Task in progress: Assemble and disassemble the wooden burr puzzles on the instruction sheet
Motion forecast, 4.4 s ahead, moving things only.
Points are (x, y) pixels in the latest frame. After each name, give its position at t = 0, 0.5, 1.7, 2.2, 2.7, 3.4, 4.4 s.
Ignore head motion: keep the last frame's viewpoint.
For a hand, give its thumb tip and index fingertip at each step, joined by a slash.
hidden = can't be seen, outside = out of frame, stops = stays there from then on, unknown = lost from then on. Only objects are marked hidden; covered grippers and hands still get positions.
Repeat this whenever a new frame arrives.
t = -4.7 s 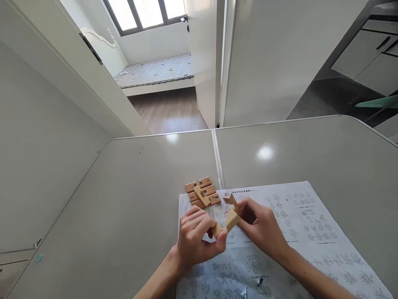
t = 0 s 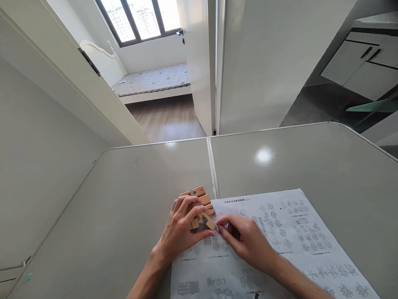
light notched wooden block marked G: (208, 220) (207, 220) (210, 225) (215, 221) (214, 221) (214, 223) (208, 229)
light notched wooden block: (194, 222) (192, 224) hidden hidden hidden hidden (203, 248)
light notched wooden block: (197, 218) (196, 224) (197, 232) (200, 241) (210, 255) (210, 251) (209, 256)
left hand: (213, 232)/(207, 212) (212, 226)/(202, 215) (215, 231)/(206, 221) (220, 245)/(213, 225) (232, 270)/(228, 244) (203, 227)/(210, 231) (196, 206)/(191, 192)
right hand: (221, 227)/(218, 232) (221, 226)/(218, 232) (219, 235)/(213, 227) (222, 228)/(221, 227) stops

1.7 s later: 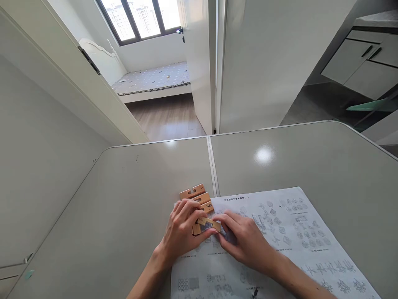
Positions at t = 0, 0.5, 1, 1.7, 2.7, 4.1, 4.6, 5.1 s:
light notched wooden block: (197, 229) (200, 238) (210, 252) (210, 248) (209, 253) stops
flat wooden slat with side notch: (206, 207) (206, 207) (206, 207) (206, 207) (206, 207) (198, 210) stops
left hand: (215, 229)/(206, 219) (220, 241)/(213, 223) (231, 266)/(227, 241) (203, 225)/(210, 228) (196, 204)/(191, 190) (194, 207)/(193, 197) stops
right hand: (219, 232)/(213, 225) (222, 225)/(220, 224) (222, 224)/(219, 223) (221, 225)/(218, 224) stops

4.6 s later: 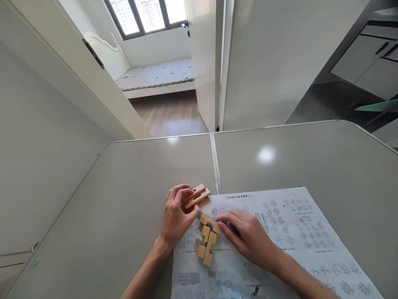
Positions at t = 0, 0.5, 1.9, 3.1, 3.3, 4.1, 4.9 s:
flat wooden slat with side notch: (195, 192) (194, 194) (194, 197) (202, 198) (202, 198) (197, 201) (198, 203)
flat wooden slat with oval slot: (198, 198) (197, 198) (196, 202) (219, 217) (220, 215) (224, 200) (224, 204)
flat wooden slat with side notch: (202, 203) (201, 203) (202, 205) (207, 211) (208, 212) (220, 206) hidden
left hand: (193, 203)/(193, 194) (193, 202)/(196, 195) (194, 204)/(195, 202) (209, 216)/(216, 217) (209, 217)/(217, 216) (199, 202)/(197, 198) (201, 202)/(193, 208)
right hand: (222, 223)/(217, 226) (222, 224)/(216, 225) (222, 223)/(217, 227) (228, 218)/(220, 216) (229, 214)/(222, 213) (238, 202)/(232, 202) (237, 203)/(234, 206)

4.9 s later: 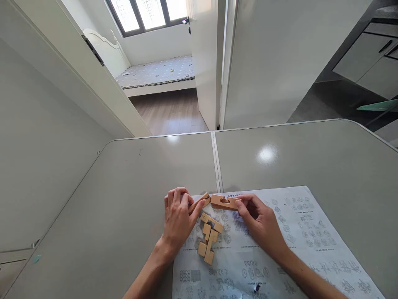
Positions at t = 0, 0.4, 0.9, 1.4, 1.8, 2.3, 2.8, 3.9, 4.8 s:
flat wooden slat with side notch: (199, 201) (198, 201) (204, 205) (205, 205) (203, 204) (205, 198) (213, 206) (212, 206) (210, 205)
flat wooden slat with oval slot: (225, 202) (223, 203) (224, 207) (247, 190) (237, 187) (233, 189) (228, 196) (225, 200) (223, 201)
left hand: (201, 200)/(193, 206) (197, 198)/(195, 207) (205, 204)/(204, 212) (206, 205)/(205, 213) (199, 203)/(200, 212) (203, 204)/(211, 199) (209, 211)/(212, 212) (209, 214)/(209, 216) (207, 212)/(209, 214)
right hand: (237, 201)/(235, 204) (235, 202)/(236, 207) (234, 203)/(235, 208) (260, 187)/(254, 189) (247, 192)/(243, 192) (242, 197)/(243, 202) (236, 204)/(236, 209) (232, 213)/(232, 214) (231, 215)/(228, 216)

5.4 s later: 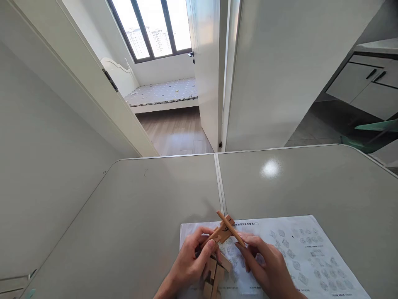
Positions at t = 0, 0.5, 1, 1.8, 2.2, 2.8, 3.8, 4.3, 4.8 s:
flat wooden slat with side notch: (220, 234) (219, 232) (213, 226) (213, 228) (213, 229) stops
flat wooden slat with oval slot: (231, 229) (230, 229) (224, 222) (224, 224) (222, 226) (222, 225) (222, 226) (216, 231) (220, 229)
left hand: (215, 240)/(218, 241) (211, 237)/(214, 242) (206, 232)/(213, 235) (208, 232)/(213, 235) (208, 233)/(214, 235) (207, 232)/(214, 231) (207, 232)/(213, 234) (208, 232)/(214, 234) (216, 238)/(217, 253)
right hand: (241, 246)/(238, 247) (237, 245)/(234, 244) (230, 238)/(224, 228) (232, 238)/(224, 229) (229, 243)/(223, 233) (229, 241)/(224, 233) (232, 242)/(222, 233) (226, 249)/(220, 241) (233, 243)/(226, 237)

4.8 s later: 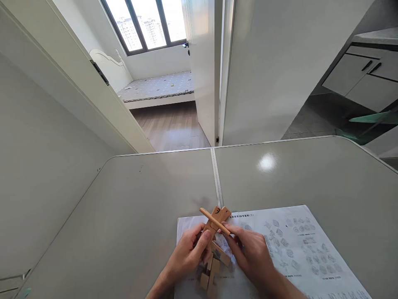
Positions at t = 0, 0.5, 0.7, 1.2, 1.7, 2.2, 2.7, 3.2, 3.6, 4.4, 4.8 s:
flat wooden slat with side notch: (212, 223) (212, 223) (213, 223) (214, 225) (214, 224) (216, 223) (216, 222) (216, 226) (216, 226) (216, 227) (218, 231)
flat wooden slat with oval slot: (215, 222) (215, 223) (215, 223) (211, 228) (211, 227) (213, 225) (214, 225) (216, 228) (215, 227) (215, 227) (219, 229)
left hand: (211, 231)/(212, 245) (209, 230)/(211, 244) (208, 229)/(209, 245) (207, 230)/(211, 241) (206, 226)/(209, 239) (206, 226)/(209, 242) (208, 226)/(213, 242) (210, 228)/(214, 243) (210, 229)/(217, 240) (209, 232)/(216, 245) (205, 241)/(203, 224)
right hand: (228, 235)/(222, 229) (228, 239)/(219, 235) (228, 239)/(218, 236) (227, 242)/(218, 241) (225, 243)/(221, 248) (227, 236)/(223, 239) (226, 234)/(224, 234) (223, 236)/(221, 239) (224, 235)/(220, 232) (225, 235)/(221, 233) (227, 235)/(221, 239)

